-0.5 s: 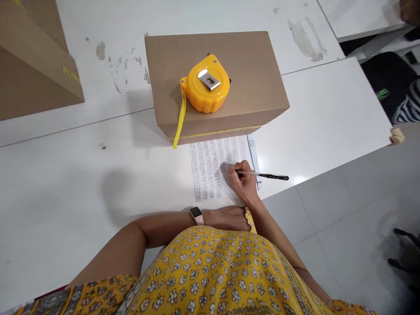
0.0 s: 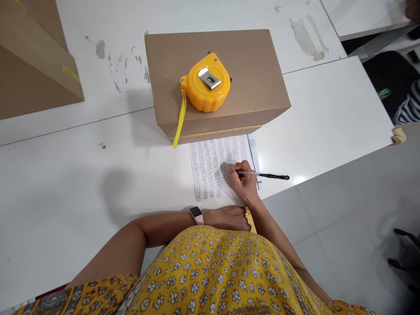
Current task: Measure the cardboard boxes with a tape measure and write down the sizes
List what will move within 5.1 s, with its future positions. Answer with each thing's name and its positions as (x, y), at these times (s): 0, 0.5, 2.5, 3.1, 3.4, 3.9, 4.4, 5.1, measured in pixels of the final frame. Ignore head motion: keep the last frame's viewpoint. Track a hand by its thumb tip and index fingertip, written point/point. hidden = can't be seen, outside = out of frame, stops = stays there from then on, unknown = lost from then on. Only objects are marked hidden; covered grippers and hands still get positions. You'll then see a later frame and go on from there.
yellow tape measure: (208, 84) (208, 84) (208, 84) (201, 83) (198, 73) (232, 144) (83, 68) (106, 78)
black and clear pen: (259, 174) (259, 175) (272, 177) (268, 174) stops
left hand: (244, 227)/(237, 229) (244, 228)/(237, 232) (244, 225)/(241, 227) (221, 114)/(213, 71) (234, 86)/(210, 54) (289, 154)/(266, 132) (76, 33)/(91, 43) (100, 50)/(118, 59)
right hand: (230, 167)/(235, 174) (231, 167)/(236, 173) (264, 158)/(260, 152) (271, 154)/(266, 143) (285, 156)/(279, 147) (283, 136)/(264, 151) (315, 37)/(306, 63) (257, 60)/(266, 81)

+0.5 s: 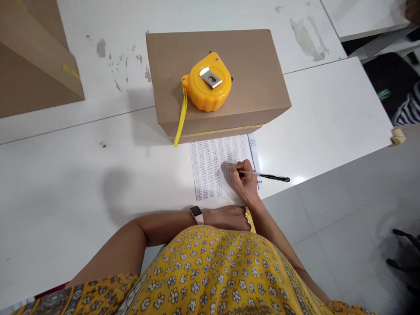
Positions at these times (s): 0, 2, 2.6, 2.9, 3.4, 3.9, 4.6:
yellow tape measure: (209, 83) (209, 83) (202, 82) (199, 72) (233, 143) (85, 66) (107, 77)
black and clear pen: (260, 175) (272, 177) (269, 173) stops
left hand: (245, 227)/(237, 231) (244, 225)/(241, 227) (222, 113)/(215, 70) (235, 85)/(212, 53) (290, 153)/(267, 131) (79, 31)/(93, 41) (102, 48)/(119, 58)
right hand: (231, 167)/(237, 173) (265, 158)/(261, 152) (271, 154)/(266, 143) (285, 156)/(279, 147) (285, 135)/(265, 151) (316, 37)/(307, 63) (258, 60)/(267, 81)

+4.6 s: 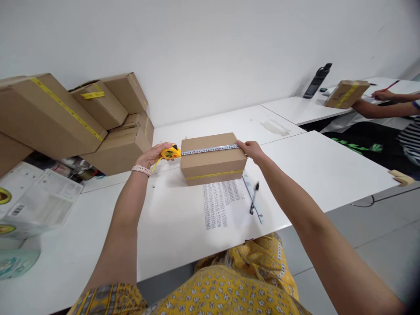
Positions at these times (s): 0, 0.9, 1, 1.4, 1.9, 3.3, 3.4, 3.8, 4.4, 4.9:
yellow tape measure: (170, 153) (191, 194) (209, 211) (220, 180) (220, 182) (181, 187) (184, 187) (175, 179) (222, 214) (221, 216)
left hand: (174, 145)/(177, 147) (197, 191)/(203, 183) (211, 201)/(216, 197) (222, 166)/(226, 173) (221, 168)/(225, 173) (185, 181)/(181, 177) (185, 180)/(182, 177) (178, 172)/(175, 169) (230, 208)/(223, 201) (227, 209)/(222, 204)
right hand: (236, 141)/(244, 149) (235, 129)/(240, 138) (228, 128)/(232, 137) (228, 135)/(225, 135) (221, 143)/(214, 135) (253, 143)/(246, 142) (249, 148)/(241, 147) (242, 144)/(245, 136) (240, 138)/(230, 136) (235, 139)/(219, 132)

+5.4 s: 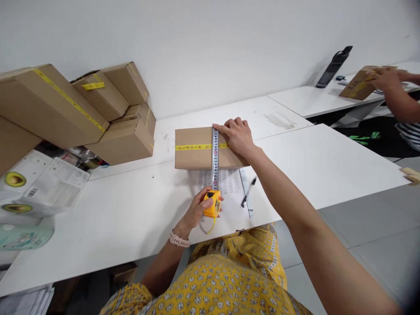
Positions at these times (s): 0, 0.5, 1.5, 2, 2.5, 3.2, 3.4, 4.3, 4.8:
yellow tape measure: (212, 203) (211, 214) (230, 241) (246, 253) (182, 200) stops
black and clear pen: (248, 192) (248, 192) (248, 192) (248, 192) (250, 190) (255, 180) (282, 194) (257, 196) (256, 189)
cardboard box with yellow tape: (210, 149) (211, 165) (214, 156) stops
left hand: (214, 199)/(214, 192) (218, 221)/(213, 204) (237, 255)/(235, 226) (252, 270)/(239, 223) (190, 204)/(185, 191) (211, 214)/(209, 197) (237, 247)/(239, 219) (234, 235)/(239, 214) (234, 238)/(240, 216)
right hand: (226, 130)/(213, 126) (220, 153)/(224, 144) (317, 185)/(282, 174) (262, 238)/(251, 227) (245, 193)/(243, 187) (260, 189)/(255, 181) (281, 191)/(273, 183) (237, 189)/(240, 191) (236, 188)/(238, 190)

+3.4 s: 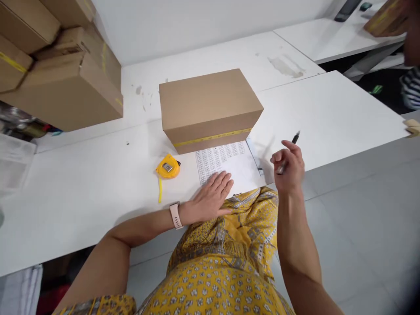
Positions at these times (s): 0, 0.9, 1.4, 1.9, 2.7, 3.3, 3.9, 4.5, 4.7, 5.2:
black and clear pen: (289, 152) (260, 157) (258, 149) stops
left hand: (235, 211)/(237, 184) (230, 200)/(236, 179) (229, 202)/(237, 180) (236, 201)/(235, 174) (241, 199)/(239, 171) stops
right hand: (288, 149)/(278, 141) (235, 151)/(238, 154) (234, 151)/(235, 153) (235, 153)/(238, 155) (233, 155)/(240, 158) stops

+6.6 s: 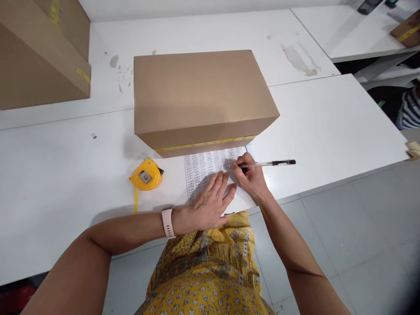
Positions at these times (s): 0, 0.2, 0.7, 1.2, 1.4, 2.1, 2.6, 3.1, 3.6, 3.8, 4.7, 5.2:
yellow tape measure: (146, 176) (146, 176) (146, 176) (146, 176) (146, 176) (146, 176) (146, 176) (152, 175) (173, 202) (187, 200) (84, 92) (90, 91)
black and clear pen: (264, 164) (263, 164) (264, 164) (265, 163) (266, 162) (275, 165) (262, 187) (246, 179) stops
right hand: (232, 165)/(239, 169) (232, 166)/(238, 169) (232, 165)/(239, 168) (233, 164)/(240, 168) (234, 164)/(240, 167) (240, 159)/(245, 165) (263, 164)/(253, 154) (265, 162)/(258, 148) (256, 170)/(242, 165) (226, 184)/(208, 192) (266, 52)/(265, 82) (244, 61)/(258, 77)

